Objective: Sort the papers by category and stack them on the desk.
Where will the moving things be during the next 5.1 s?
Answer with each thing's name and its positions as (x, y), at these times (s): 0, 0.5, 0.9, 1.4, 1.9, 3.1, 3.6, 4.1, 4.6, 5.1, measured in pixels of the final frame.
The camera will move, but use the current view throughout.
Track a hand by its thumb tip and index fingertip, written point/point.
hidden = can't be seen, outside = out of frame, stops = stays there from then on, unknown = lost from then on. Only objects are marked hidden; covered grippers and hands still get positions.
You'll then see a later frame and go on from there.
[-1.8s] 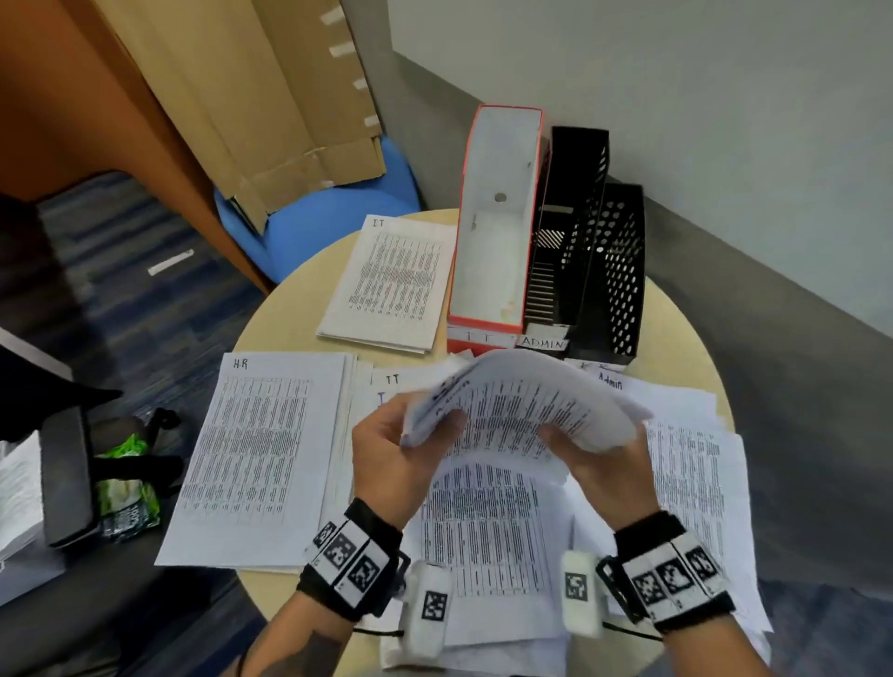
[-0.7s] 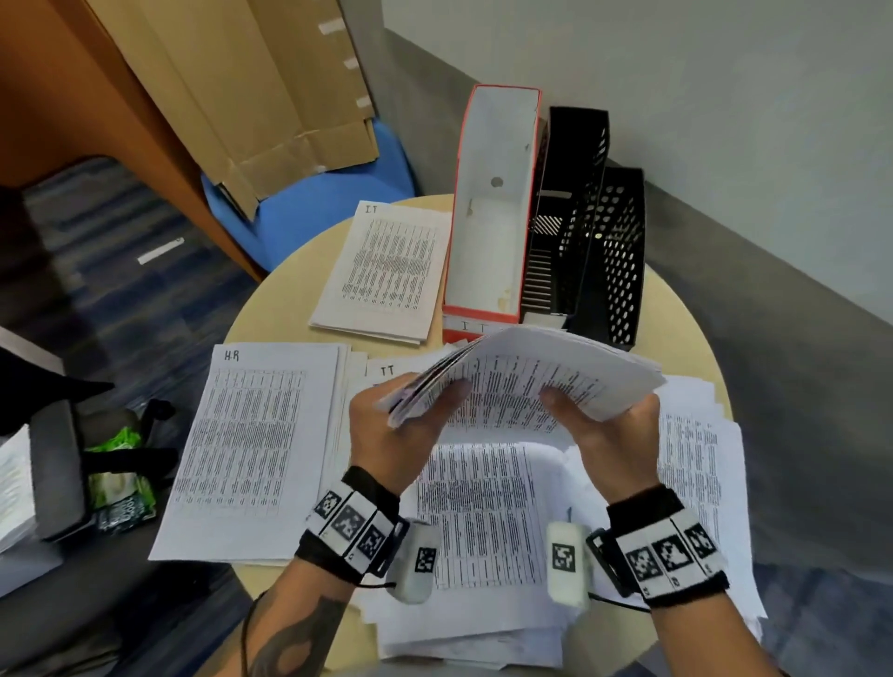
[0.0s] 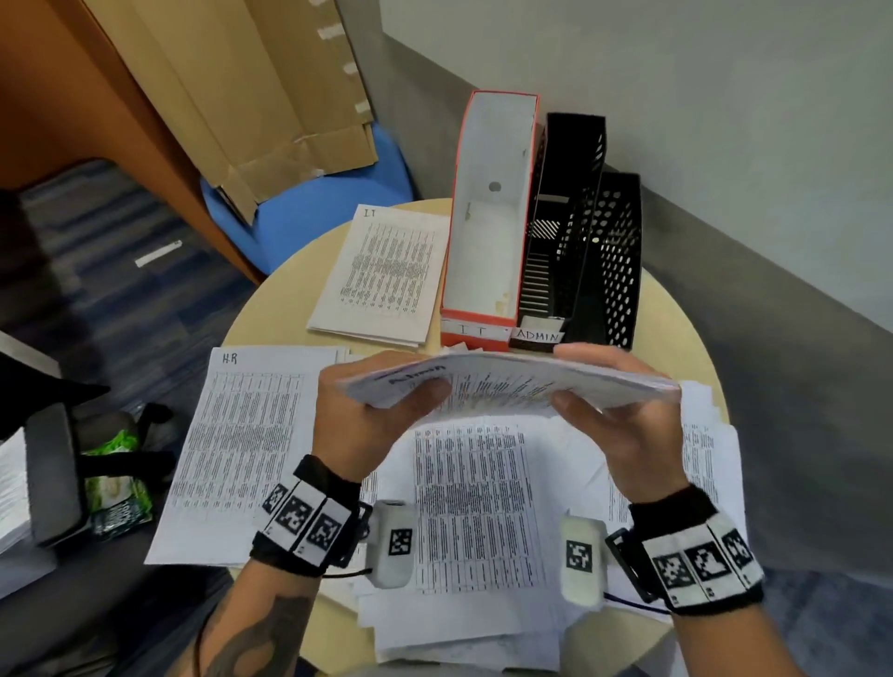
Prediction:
stack of printed papers labeled Admin: (502, 384) (518, 381) (531, 351) (502, 417) (497, 405) (508, 397) (619, 417) (695, 493) (641, 467) (653, 473)
bunch of printed papers labeled HR: (474, 511) (474, 511) (474, 511) (474, 511) (474, 511) (474, 511) (474, 511) (471, 511) (487, 512) (515, 511)
left hand: (442, 391)/(436, 367) (455, 373)/(416, 336) (447, 414)/(435, 385) (415, 411)/(400, 393) (374, 367)/(387, 378) (453, 416)/(440, 389) (439, 478)/(390, 435) (400, 475)/(382, 471) (406, 478)/(395, 472) (440, 482)/(432, 477)
right hand: (557, 396)/(565, 360) (579, 365)/(597, 351) (638, 381)/(637, 353) (586, 440)/(592, 418) (581, 417)/(585, 398) (548, 410)/(561, 395) (657, 449)/(664, 431) (751, 523)/(747, 504) (638, 477)/(653, 440) (542, 475)/(554, 455)

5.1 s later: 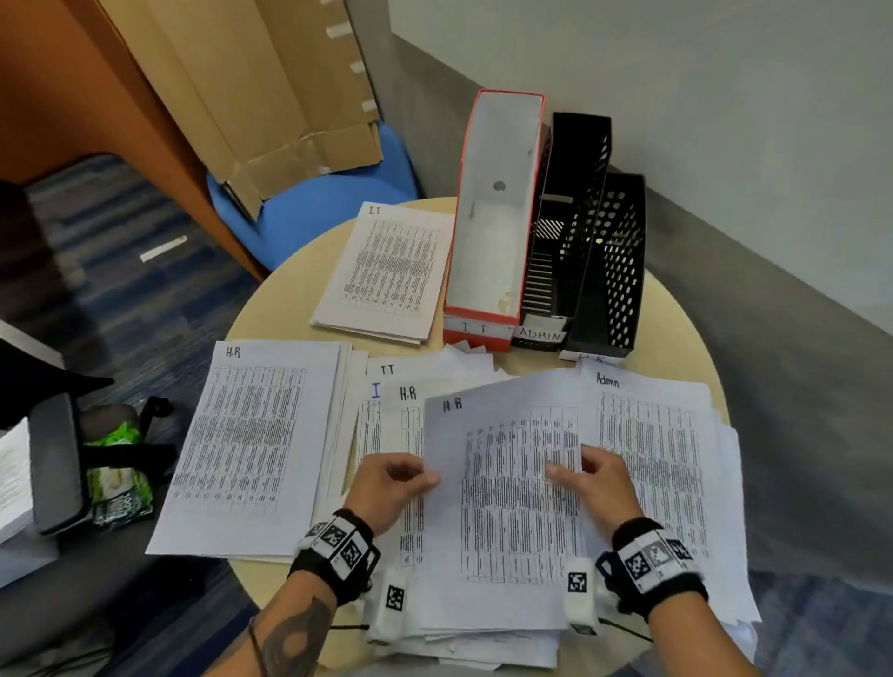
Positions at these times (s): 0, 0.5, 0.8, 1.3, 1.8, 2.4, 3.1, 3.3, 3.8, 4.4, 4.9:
bunch of printed papers labeled HR: (516, 500) (531, 530) (525, 526) (523, 522) (528, 520) (523, 522) (525, 520) (530, 523) (535, 519) stops
left hand: (440, 477)/(433, 473) (427, 455)/(390, 438) (426, 452)/(400, 445) (446, 462)/(439, 468) (470, 466)/(466, 484) (463, 456)/(474, 466) (464, 470)/(442, 411) (461, 470)/(475, 459) (450, 464)/(452, 456) (473, 477)/(459, 498) (427, 465)/(414, 416)
right hand: (542, 472)/(554, 453) (568, 509)/(571, 491) (551, 504)/(564, 477) (553, 497)/(565, 465) (551, 497)/(572, 458) (510, 451)/(523, 422) (477, 485)/(498, 444) (470, 491)/(482, 460) (526, 472)/(527, 463) (584, 472)/(591, 470) (598, 471)/(595, 473)

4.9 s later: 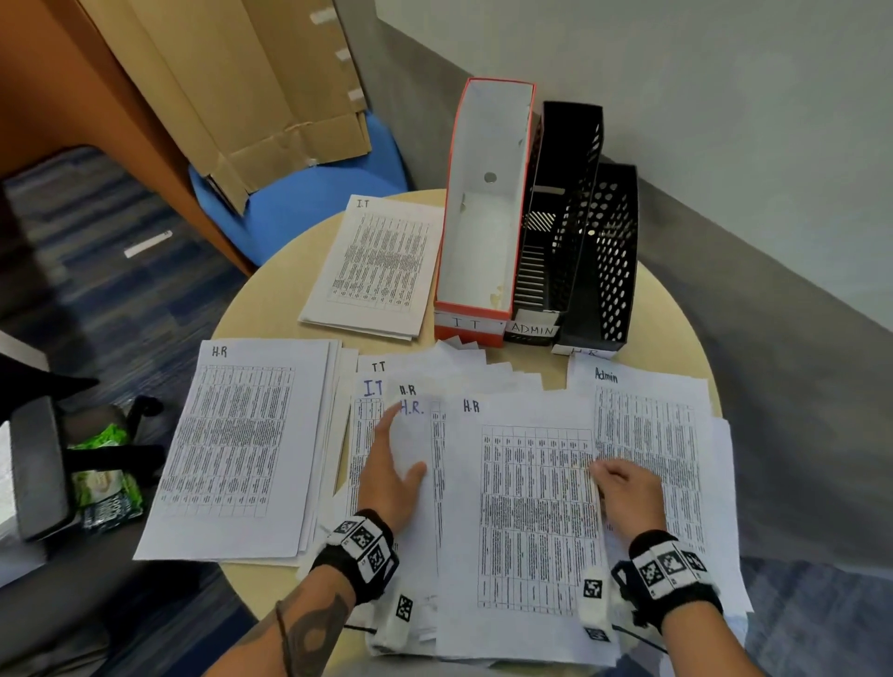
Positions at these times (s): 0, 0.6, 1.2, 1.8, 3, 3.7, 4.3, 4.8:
bunch of printed papers labeled HR: (530, 516) (514, 516) (511, 517) (510, 513) (501, 512) (490, 504) (474, 514) (486, 509)
left hand: (420, 464)/(405, 414) (447, 460)/(447, 465) (445, 465)/(425, 478) (440, 459)/(421, 467) (436, 489)/(460, 478) (442, 458)/(440, 427) (427, 488)/(425, 470) (443, 480)/(414, 417)
right hand: (592, 466)/(589, 468) (575, 457)/(573, 450) (569, 416)/(572, 413) (569, 410)/(574, 408) (537, 406)/(537, 387) (568, 405)/(553, 404) (551, 401)/(532, 387) (549, 404)/(552, 401)

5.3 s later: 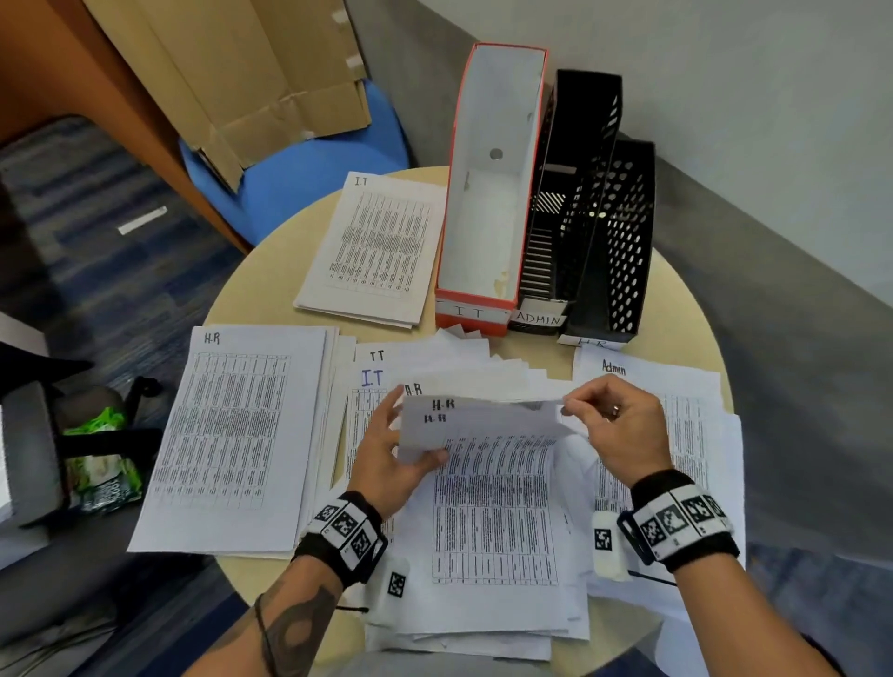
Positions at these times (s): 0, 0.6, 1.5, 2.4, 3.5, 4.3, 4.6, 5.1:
bunch of printed papers labeled HR: (494, 500) (485, 505) (485, 507) (470, 509) (471, 516) (469, 526) (474, 514) (475, 532)
left hand: (449, 455)/(422, 405) (453, 468)/(453, 452) (450, 469)/(450, 438) (425, 477)/(423, 463) (425, 470)/(414, 429) (430, 501)/(427, 479) (439, 477)/(428, 447) (439, 502)/(434, 493)
right hand: (568, 404)/(573, 405) (568, 399)/(576, 376) (569, 430)/(558, 425) (564, 416)/(550, 414) (562, 421)/(548, 408) (557, 409)/(547, 408) (567, 443)/(565, 448) (542, 417)/(544, 410)

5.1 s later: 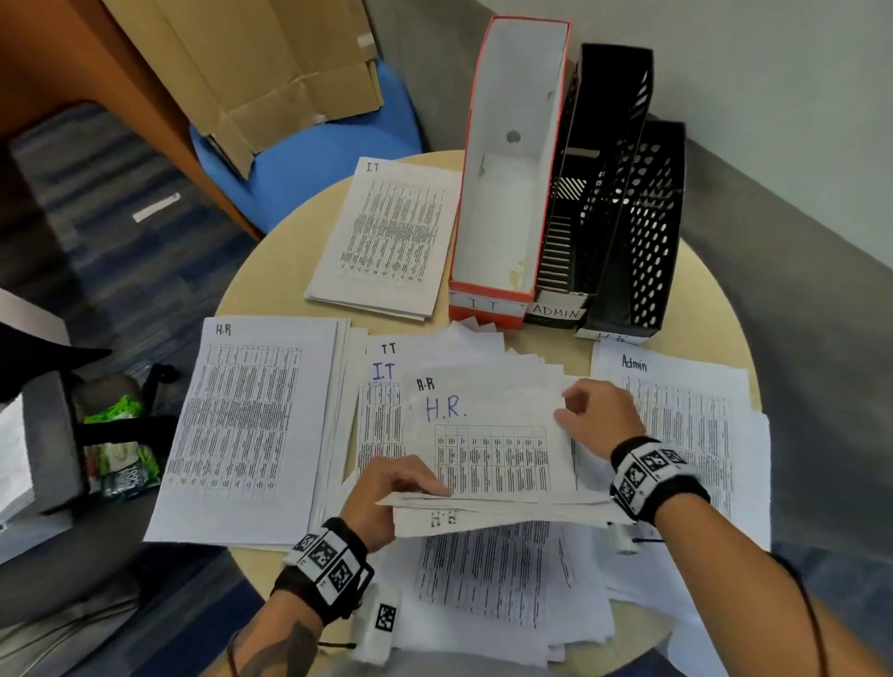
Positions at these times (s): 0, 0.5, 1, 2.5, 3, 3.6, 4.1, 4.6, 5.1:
left hand: (452, 502)/(447, 492) (448, 508)/(444, 492) (441, 506)/(441, 496) (441, 491)/(413, 413) (454, 490)/(435, 423) (447, 509)/(448, 471) (447, 517)/(445, 508) (440, 496)/(435, 487) (427, 509)/(421, 499)
right hand: (559, 414)/(561, 407) (580, 411)/(562, 392) (564, 408)/(560, 382) (580, 423)/(566, 405) (578, 444)/(576, 450) (546, 406)/(550, 404) (554, 397)/(555, 403) (566, 427)/(572, 430) (536, 398)/(535, 387)

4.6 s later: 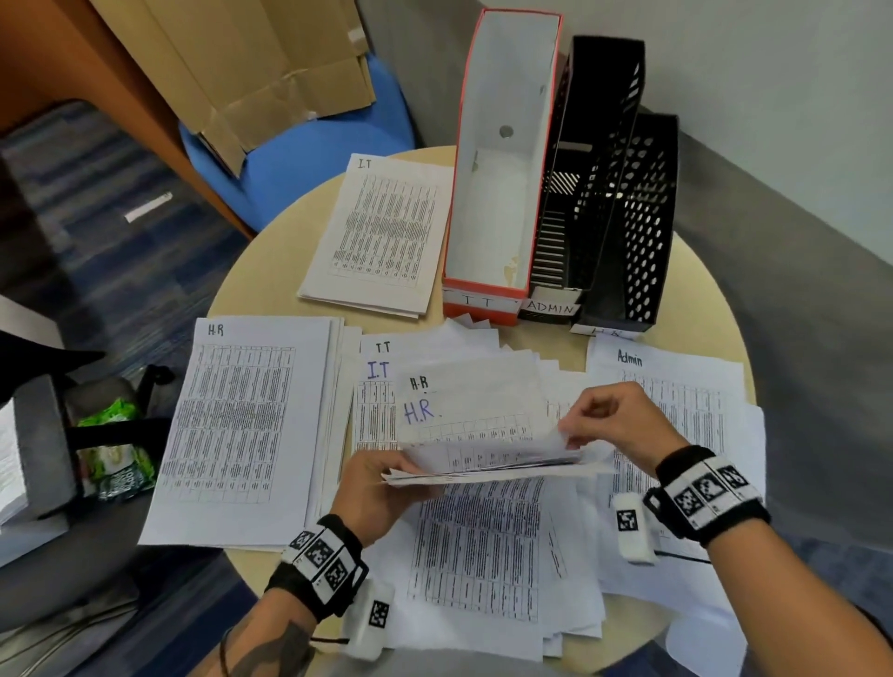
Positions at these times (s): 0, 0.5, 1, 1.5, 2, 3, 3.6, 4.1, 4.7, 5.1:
left hand: (436, 494)/(430, 485) (423, 507)/(417, 497) (422, 501)/(417, 489) (434, 487)/(404, 440) (428, 486)/(391, 435) (429, 503)/(428, 485) (426, 507)/(413, 468) (419, 511)/(404, 473) (417, 512)/(404, 477) (424, 501)/(420, 469)
right hand: (561, 423)/(567, 426) (531, 394)/(531, 384) (555, 418)/(557, 416) (541, 392)/(530, 369) (548, 415)/(548, 409) (537, 370)/(532, 350) (518, 373)/(528, 353) (530, 367)/(526, 365) (532, 365)/(527, 365) (528, 381)/(531, 382)

